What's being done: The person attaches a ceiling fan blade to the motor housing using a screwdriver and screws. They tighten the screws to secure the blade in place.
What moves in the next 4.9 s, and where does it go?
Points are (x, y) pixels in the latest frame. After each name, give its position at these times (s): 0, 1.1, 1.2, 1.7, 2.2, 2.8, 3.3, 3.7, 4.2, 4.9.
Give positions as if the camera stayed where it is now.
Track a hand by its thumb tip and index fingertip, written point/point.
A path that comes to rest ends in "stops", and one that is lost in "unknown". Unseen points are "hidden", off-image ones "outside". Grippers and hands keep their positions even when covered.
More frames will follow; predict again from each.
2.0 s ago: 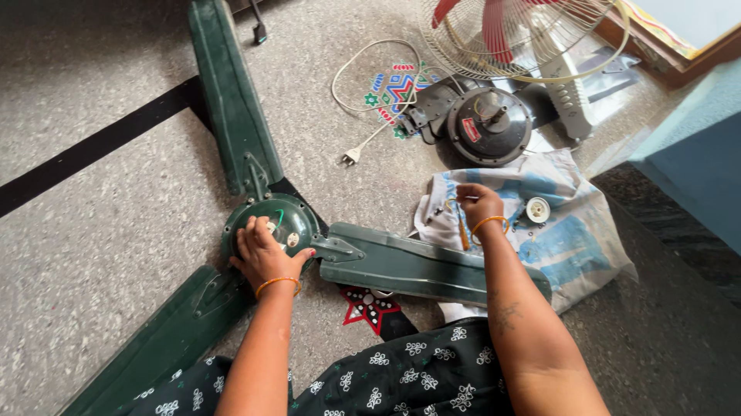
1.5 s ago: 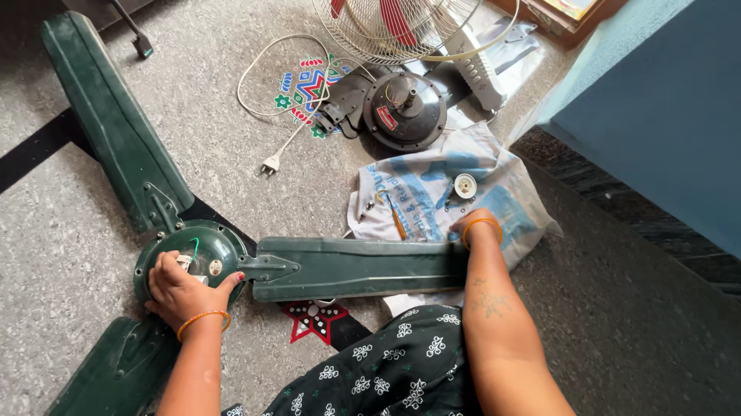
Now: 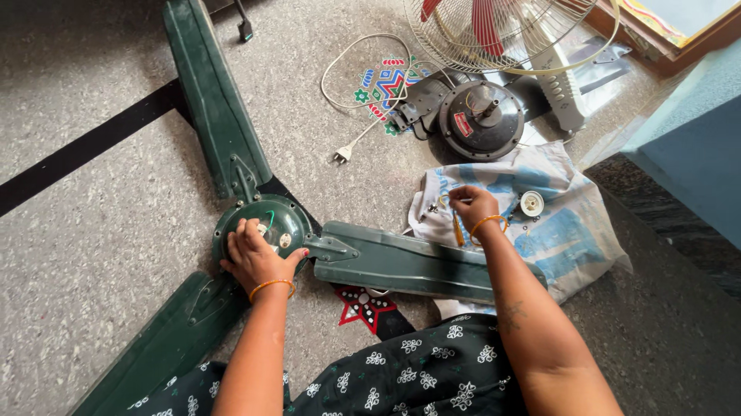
right hand: (451, 201)/(452, 195) (411, 243)/(408, 229) (411, 242)/(409, 227) (379, 252)/(378, 217) (388, 304)/(356, 233) (389, 302)/(354, 233) (384, 300)/(353, 233) stops

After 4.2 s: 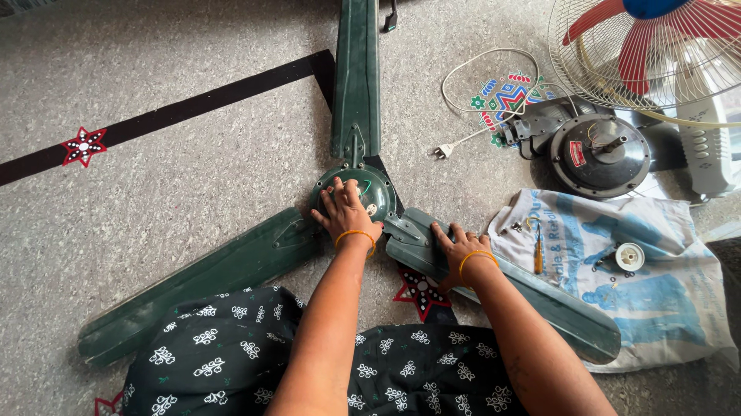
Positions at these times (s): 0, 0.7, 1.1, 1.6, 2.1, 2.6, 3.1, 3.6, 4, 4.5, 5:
left hand: (380, 224)/(353, 182) (380, 224)/(353, 180) (379, 225)/(354, 183) (381, 216)/(353, 180) (382, 224)/(345, 174) (373, 231)/(347, 177) (359, 223)/(348, 174) (367, 231)/(346, 179) (366, 230)/(348, 179) (386, 225)/(347, 179) (384, 220)/(343, 181)

